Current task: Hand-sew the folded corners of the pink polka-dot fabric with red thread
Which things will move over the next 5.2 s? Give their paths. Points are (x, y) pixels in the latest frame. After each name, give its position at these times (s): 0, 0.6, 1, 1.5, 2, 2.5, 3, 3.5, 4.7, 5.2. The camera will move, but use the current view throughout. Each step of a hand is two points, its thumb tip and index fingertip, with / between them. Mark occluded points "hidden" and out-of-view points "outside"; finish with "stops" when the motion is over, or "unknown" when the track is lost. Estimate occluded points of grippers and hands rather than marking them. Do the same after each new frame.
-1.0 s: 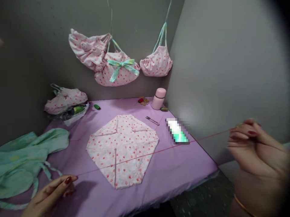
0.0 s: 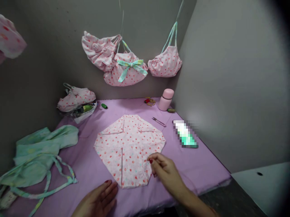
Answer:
needle with red thread: (148, 160) (140, 167) (139, 175) (139, 178) (138, 178) (138, 177) (137, 177) (135, 177) (174, 135) (179, 134)
left hand: (107, 186)/(111, 181) (129, 171)/(126, 180) (136, 176)/(132, 178) stops
right hand: (151, 157)/(148, 160) (142, 166)/(139, 172) (142, 175)/(138, 180) (143, 179)/(138, 184) (143, 179)/(137, 184) (141, 177)/(137, 182) (140, 178)/(135, 181) (140, 177)/(136, 182) (186, 117)/(191, 120) unknown

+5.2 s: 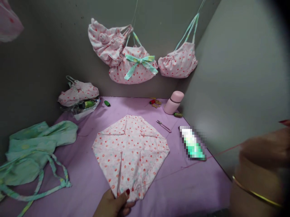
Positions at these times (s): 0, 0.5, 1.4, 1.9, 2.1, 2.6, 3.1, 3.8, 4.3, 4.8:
needle with red thread: (191, 148) (200, 148) (134, 191) (133, 192) (133, 192) (133, 191) (132, 189) (127, 190) (126, 190) (138, 172)

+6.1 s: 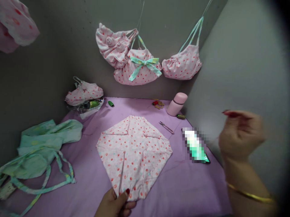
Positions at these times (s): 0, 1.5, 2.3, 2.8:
needle with red thread: (213, 139) (133, 192) stops
right hand: (222, 120)/(217, 118) (137, 192)/(131, 197) stops

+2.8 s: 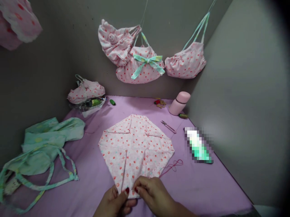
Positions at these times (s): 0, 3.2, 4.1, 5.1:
needle with red thread: (134, 189) (131, 190) (131, 190) (125, 187)
right hand: (138, 189)/(134, 194) (137, 191)/(131, 196) (136, 191)/(131, 195) (130, 196)/(127, 190)

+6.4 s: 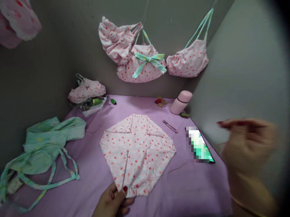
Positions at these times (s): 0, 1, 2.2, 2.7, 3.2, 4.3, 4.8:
needle with red thread: (175, 163) (131, 188) (128, 189) (125, 188) (125, 187) (165, 151) (185, 158)
left hand: (128, 183)/(127, 183) (129, 185)/(129, 189) (130, 187)/(130, 191) (130, 186)/(128, 198) (131, 189)/(129, 197) (128, 186)/(128, 188) (128, 185)/(128, 188)

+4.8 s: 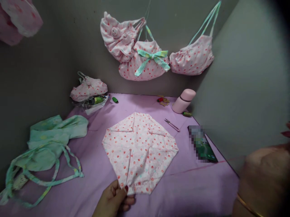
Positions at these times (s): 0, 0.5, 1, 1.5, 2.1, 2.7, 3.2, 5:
needle with red thread: (189, 157) (212, 165) (132, 186) (131, 187) (131, 186) (130, 185) (125, 182) (153, 157)
left hand: (131, 184)/(131, 186) (128, 182)/(128, 183) (128, 181)/(128, 189) (128, 181)/(128, 189) (128, 181)/(128, 187) (129, 180)/(130, 187) (129, 181)/(129, 188) (127, 177)/(126, 186)

